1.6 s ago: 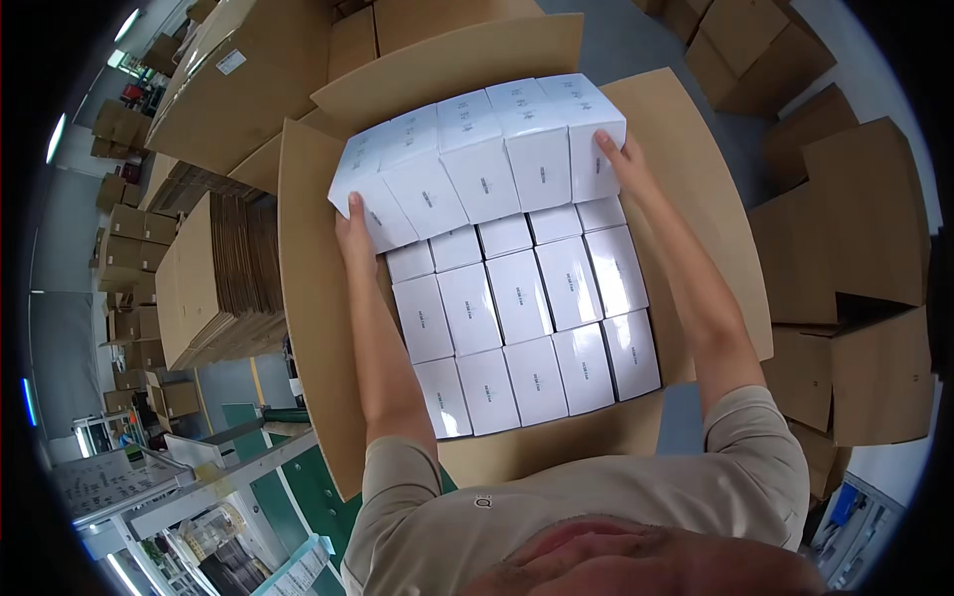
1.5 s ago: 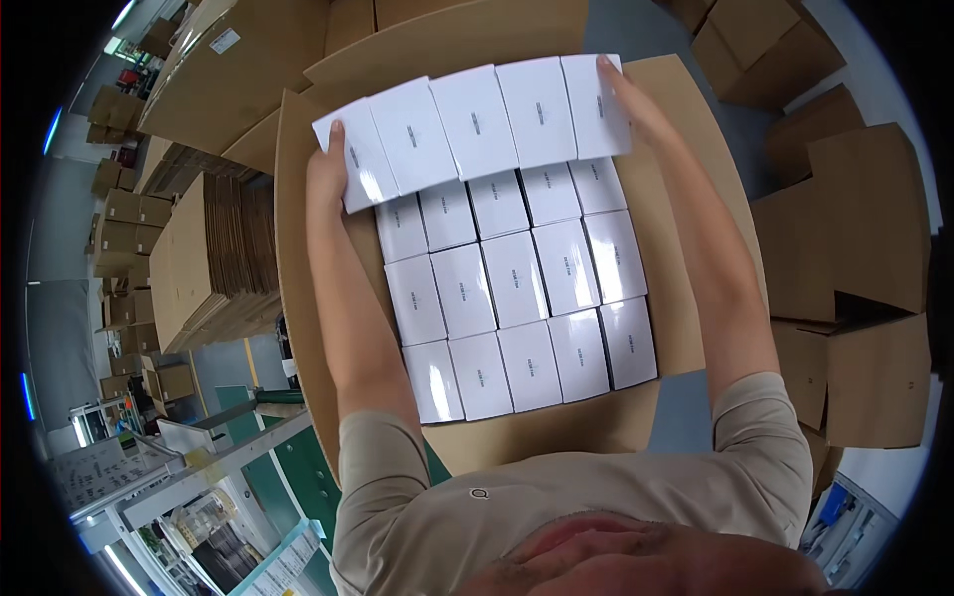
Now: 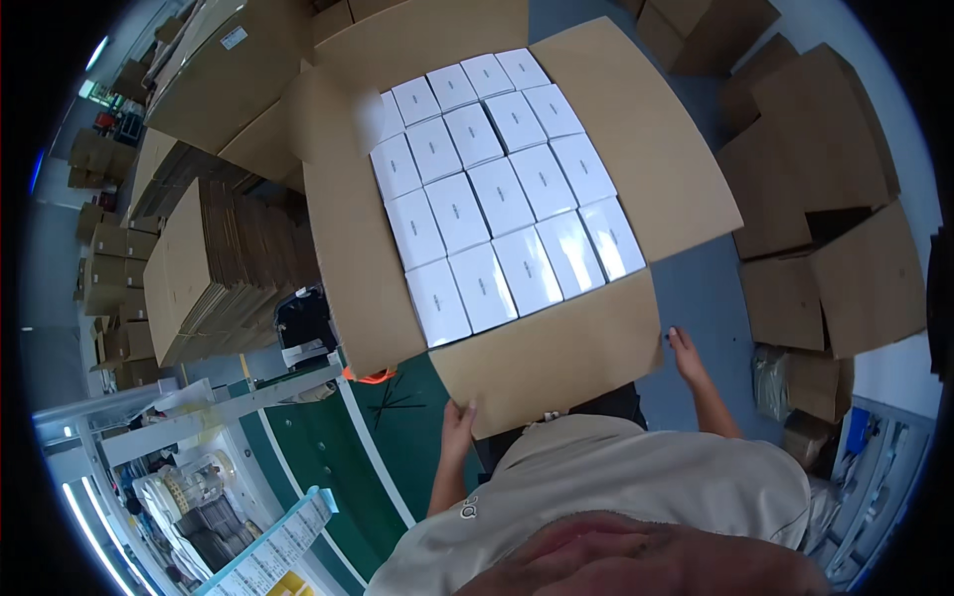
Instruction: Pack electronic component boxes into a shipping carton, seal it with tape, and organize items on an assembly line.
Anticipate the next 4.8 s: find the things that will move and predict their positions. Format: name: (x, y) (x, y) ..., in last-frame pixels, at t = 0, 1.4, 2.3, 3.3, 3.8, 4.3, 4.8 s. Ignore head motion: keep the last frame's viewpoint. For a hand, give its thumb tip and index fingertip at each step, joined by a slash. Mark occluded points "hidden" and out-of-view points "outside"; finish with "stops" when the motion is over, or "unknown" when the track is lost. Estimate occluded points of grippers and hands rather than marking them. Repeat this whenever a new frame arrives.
large filled cardboard carton: (499, 209) (489, 182) (529, 181) (492, 205) (509, 202) (496, 188) (496, 188)
orange tape dispenser: (368, 374) (368, 374) (368, 374) (368, 374) (368, 374) (362, 368) (358, 334)
left hand: (452, 393)/(435, 379) (492, 248)/(473, 215) (448, 172)/(429, 148) (414, 205)/(375, 194) (540, 195)/(518, 164) (568, 213)/(541, 191) (566, 249)/(546, 224)
right hand: (680, 323)/(679, 321) (471, 119)/(471, 112) (618, 90)/(619, 82) (541, 144)/(543, 101) (545, 140)/(546, 99) (400, 367)/(384, 369) (369, 338)/(347, 330)

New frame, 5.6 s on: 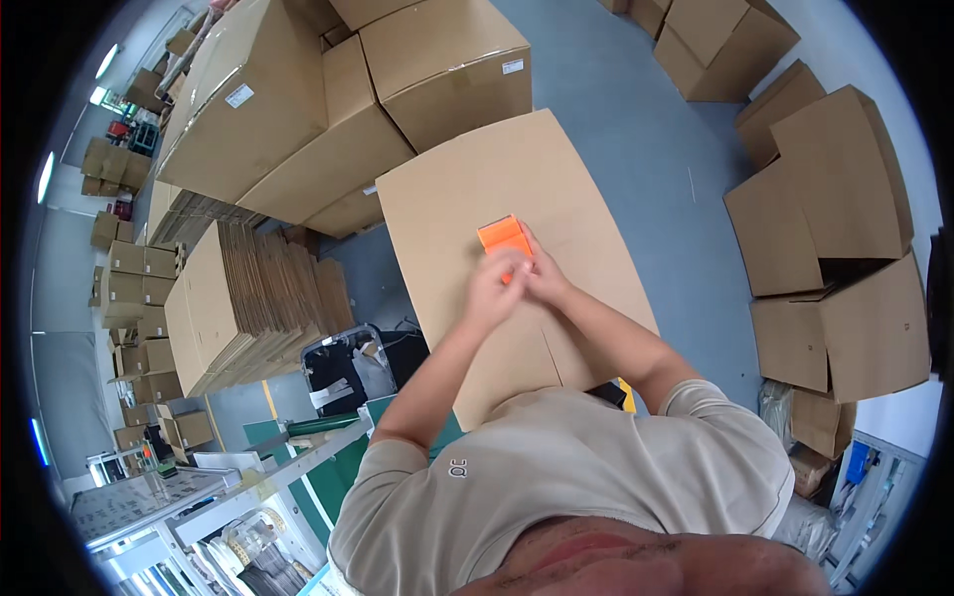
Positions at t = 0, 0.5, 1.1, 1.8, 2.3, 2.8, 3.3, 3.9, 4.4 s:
orange tape dispenser: (505, 246) (507, 258) (503, 243) (488, 219) (493, 222) (487, 222) (562, 373) (589, 448) (653, 415)
left hand: (526, 274)/(529, 265) (498, 222)/(498, 226) (428, 61)/(423, 67) (452, 127)/(449, 131) (485, 141)/(485, 137) (476, 151)/(458, 138) (488, 160)/(468, 135) (580, 394)/(590, 352) (580, 376)/(601, 352)
right hand: (506, 264)/(516, 219) (506, 276)/(519, 227) (502, 259)/(519, 218) (488, 230)/(491, 212) (488, 233)/(490, 213) (483, 228)/(487, 208) (561, 377)/(560, 351) (579, 446)/(585, 422) (643, 414)/(663, 389)

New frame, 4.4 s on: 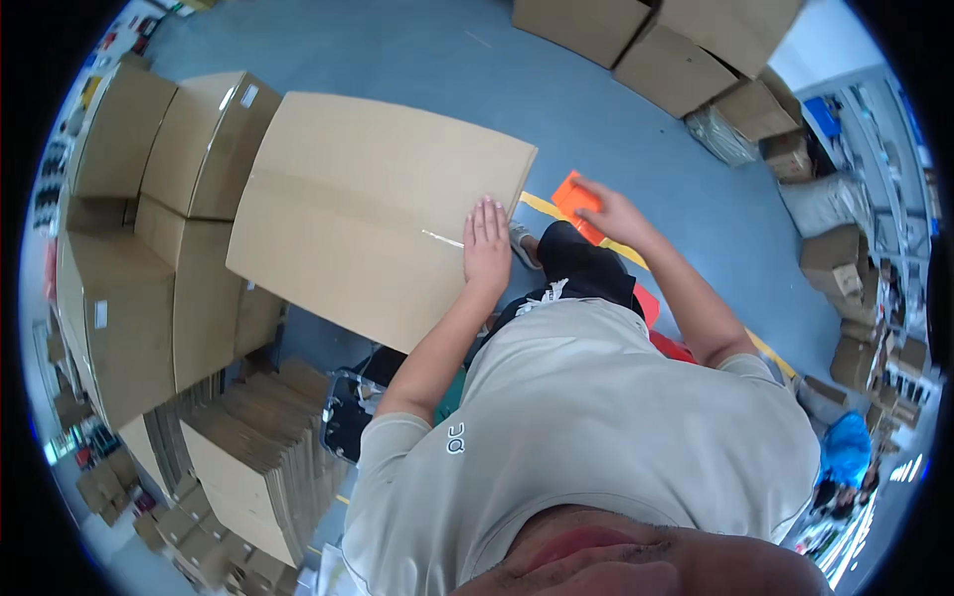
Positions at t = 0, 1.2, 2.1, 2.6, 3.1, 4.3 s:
orange tape dispenser: (581, 206) (561, 85) (546, 122) (561, 143) (562, 146) (412, 30)
left hand: (502, 239)/(494, 203) (422, 401)/(431, 396) (457, 346)/(454, 363) (457, 349)/(461, 355) (518, 223)/(498, 241) (383, 67)/(398, 62)
right hand: (578, 216)/(576, 182) (571, 81)/(539, 93) (541, 137)/(532, 132) (547, 144)/(549, 143) (539, 171)/(541, 156) (438, 17)/(428, 26)

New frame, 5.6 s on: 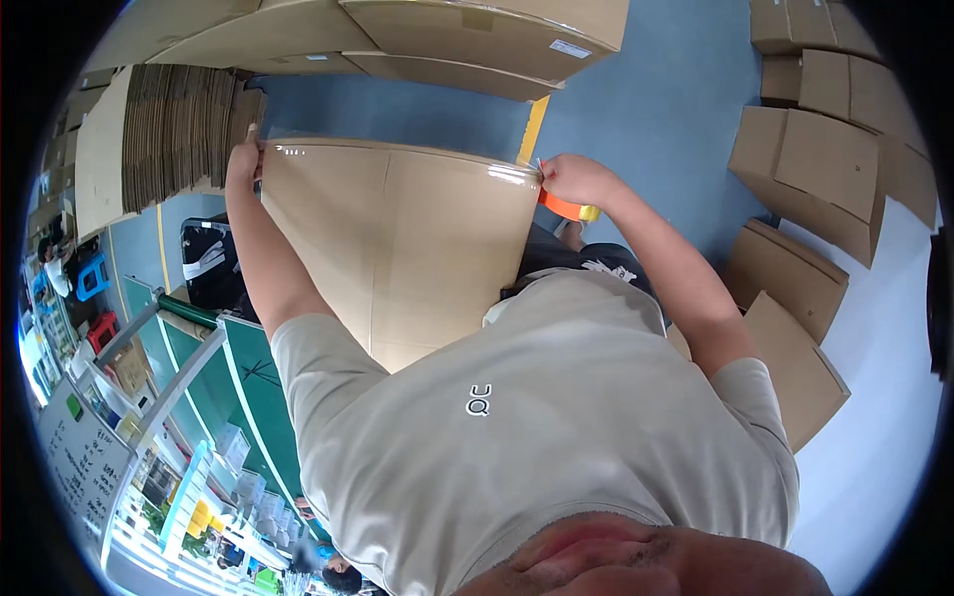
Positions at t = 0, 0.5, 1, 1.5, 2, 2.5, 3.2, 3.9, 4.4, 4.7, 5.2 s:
orange tape dispenser: (566, 203) (572, 184) (560, 152) (566, 139) (537, 230) (282, 400) (251, 362) stops
strip of barcode labels on blue backing: (186, 499) (186, 499) (186, 499) (186, 499) (186, 499) (186, 499) (178, 457) (210, 484) (171, 474) stops
white barcode label: hidden hidden hidden hidden hidden hidden hidden (239, 479) (292, 473) (313, 475) (496, 297)
left hand: (272, 128)/(271, 147) (306, 102)/(295, 122) (453, 127)/(423, 140) (463, 161)/(439, 131) (424, 385)/(393, 384) (436, 419)/(423, 414) (200, 419)/(191, 423) (242, 475)/(236, 482) (300, 476)/(294, 478) (325, 485)/(316, 480) (416, 366)/(401, 346)
right hand: (552, 188)/(546, 185) (553, 162)/(547, 174) (498, 163)/(537, 186) (509, 157)/(536, 158) (545, 246)/(528, 216) (300, 404)/(289, 407) (289, 399)/(276, 390) (223, 469)/(224, 465) (220, 462)/(209, 448) (312, 467)/(307, 465) (520, 289)/(516, 282)

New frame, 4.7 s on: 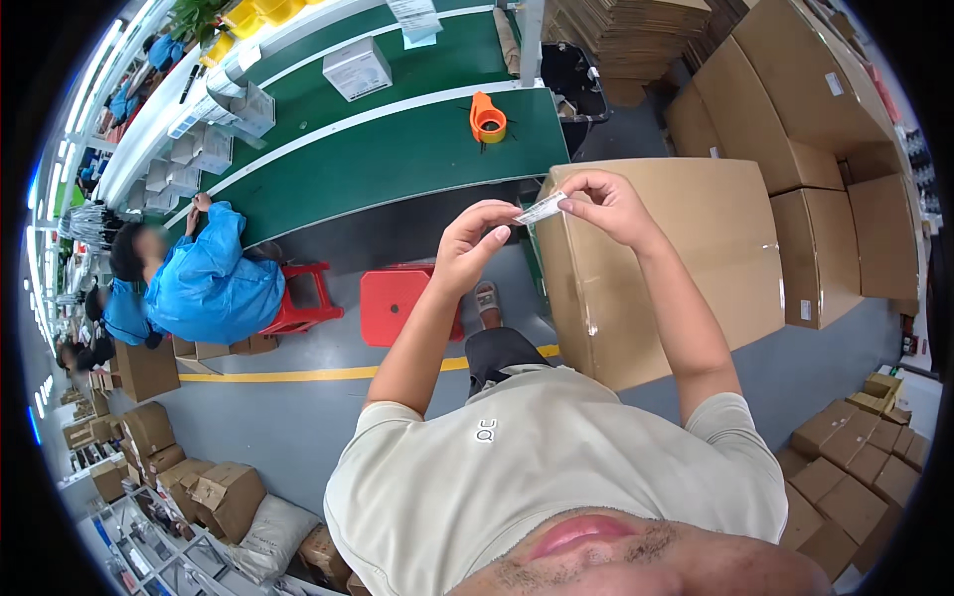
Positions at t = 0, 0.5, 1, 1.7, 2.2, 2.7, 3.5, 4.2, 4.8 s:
large filled cardboard carton: (659, 268) (659, 268) (659, 268) (659, 268) (659, 268) (659, 268) (649, 271) (708, 265) (847, 254)
white barcode label: (541, 209) (750, 333) (773, 334) (742, 304) (737, 301) hidden hidden hidden hidden
left hand: (505, 230)/(513, 215) (696, 304)/(697, 286) (759, 240)/(757, 213) (756, 237)/(754, 206) (756, 236)/(757, 206) (757, 238)/(753, 206) (512, 164)/(509, 168) (523, 120)/(544, 128) unknown
right hand: (561, 207)/(554, 198) (761, 342)/(755, 339) (790, 331)/(777, 339) (748, 272)/(743, 292) (743, 261)/(738, 258) (765, 279)/(749, 267) (704, 288)/(691, 281) (707, 393)/(704, 381) (735, 370)/(732, 360)

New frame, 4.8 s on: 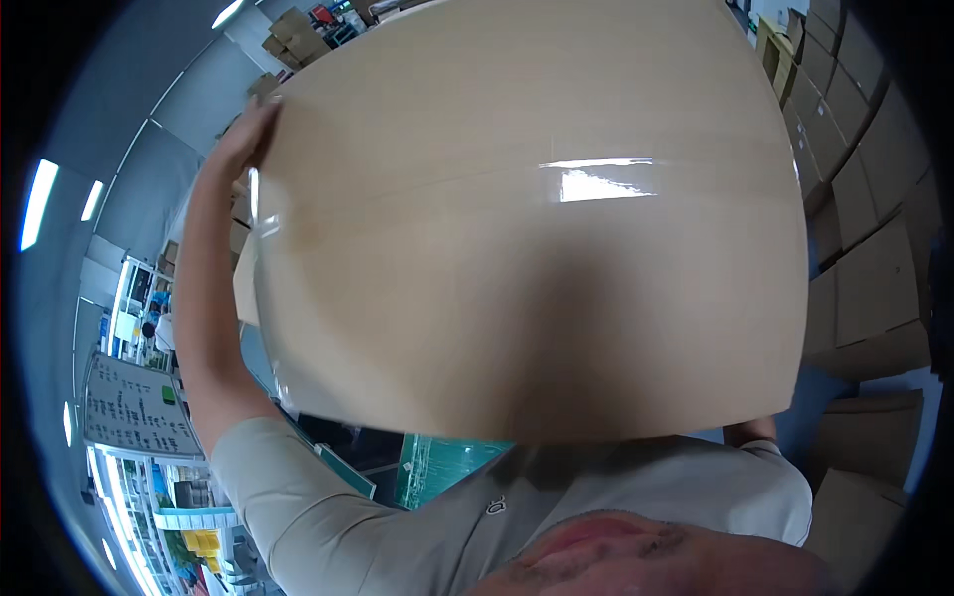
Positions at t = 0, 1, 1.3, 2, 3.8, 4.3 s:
large filled cardboard carton: (529, 223) (521, 157) (493, 158) hidden (503, 238) (503, 238)
empty open cardboard carton: (828, 558) (828, 558) (828, 558) (828, 558) outside (416, 491)
left hand: (273, 109)/(283, 118) (368, 175)/(372, 161) (381, 175)/(372, 163) outside unknown
right hand: (632, 410)/(627, 399) (673, 320)/(667, 320) (670, 313)/(664, 314) (565, 369)/(563, 369) (509, 550)/(525, 562) (536, 347)/(526, 355)

